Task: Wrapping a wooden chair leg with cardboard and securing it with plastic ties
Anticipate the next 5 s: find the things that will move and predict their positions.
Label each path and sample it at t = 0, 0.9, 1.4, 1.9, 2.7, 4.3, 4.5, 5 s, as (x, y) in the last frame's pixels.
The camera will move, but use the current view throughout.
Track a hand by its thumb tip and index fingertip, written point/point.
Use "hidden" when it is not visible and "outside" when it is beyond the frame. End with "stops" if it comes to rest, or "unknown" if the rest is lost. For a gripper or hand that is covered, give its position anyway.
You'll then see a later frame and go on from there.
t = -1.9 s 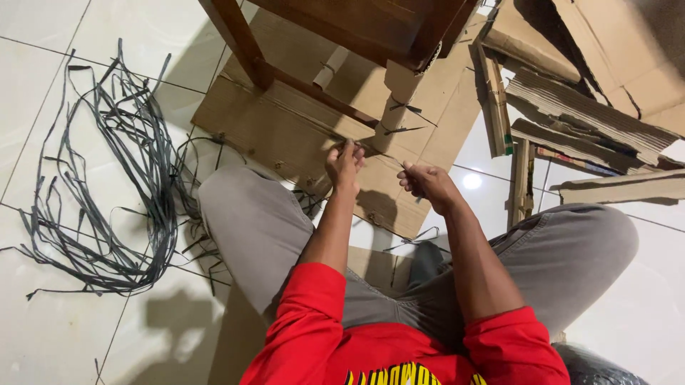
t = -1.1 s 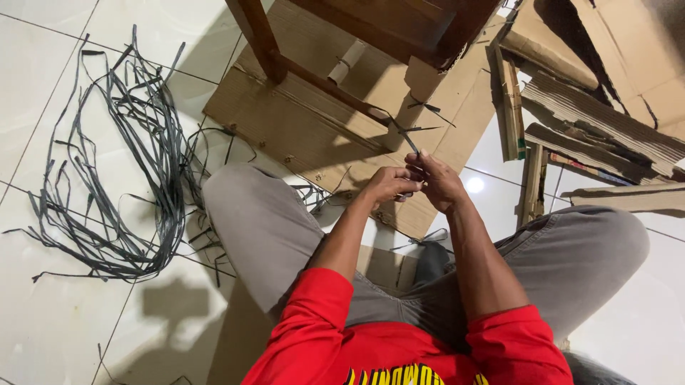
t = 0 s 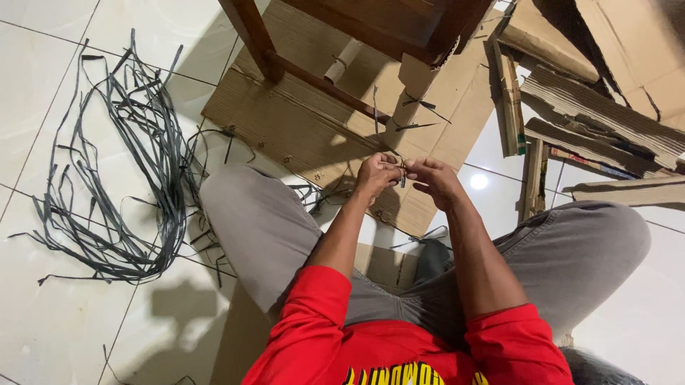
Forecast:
black plastic tie strip: (390, 151) (403, 156) (408, 167) (407, 164) (395, 163) (393, 143) (395, 139) (399, 147)
left hand: (401, 174)/(395, 163) (377, 171)/(376, 157) (318, 159)/(314, 164) (356, 164)/(357, 156) (397, 174)/(398, 175) (377, 144)/(374, 146) (359, 145)/(362, 143) (388, 160)/(386, 158)
right hand: (409, 165)/(411, 166) (436, 153)/(437, 157) (512, 171)/(506, 168) (460, 146)/(468, 148) (402, 177)/(403, 177) (417, 146)/(419, 146) (417, 140)/(420, 141) (410, 158)/(410, 163)

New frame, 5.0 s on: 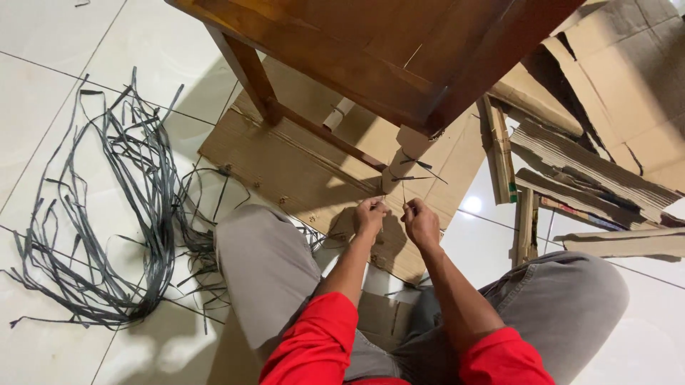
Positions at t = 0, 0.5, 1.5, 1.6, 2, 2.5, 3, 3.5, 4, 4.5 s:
right hand: (405, 207)/(404, 211) (391, 227)/(390, 227) (390, 207)/(392, 205) (391, 205)/(393, 203) (393, 208)/(389, 203) (389, 207)/(390, 207) (392, 205)/(391, 206) (390, 204)/(392, 201) (391, 206)/(393, 203) (403, 202)/(403, 200)

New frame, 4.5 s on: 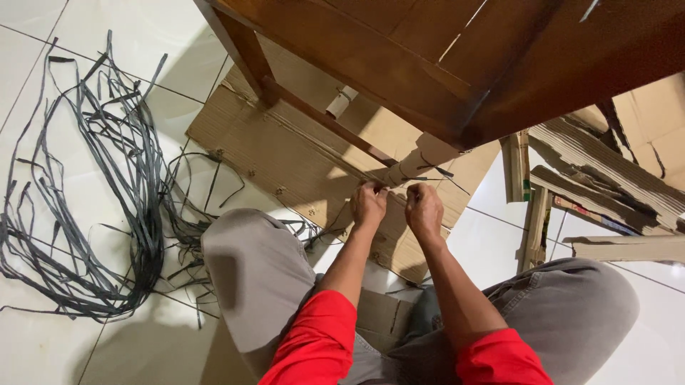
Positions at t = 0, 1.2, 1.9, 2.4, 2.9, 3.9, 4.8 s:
left hand: (384, 189)/(381, 189) (381, 189)/(377, 192) (380, 188)/(378, 188) (394, 197)/(393, 198) (391, 189)/(389, 192) (392, 192)/(391, 196) (390, 191)/(390, 198)

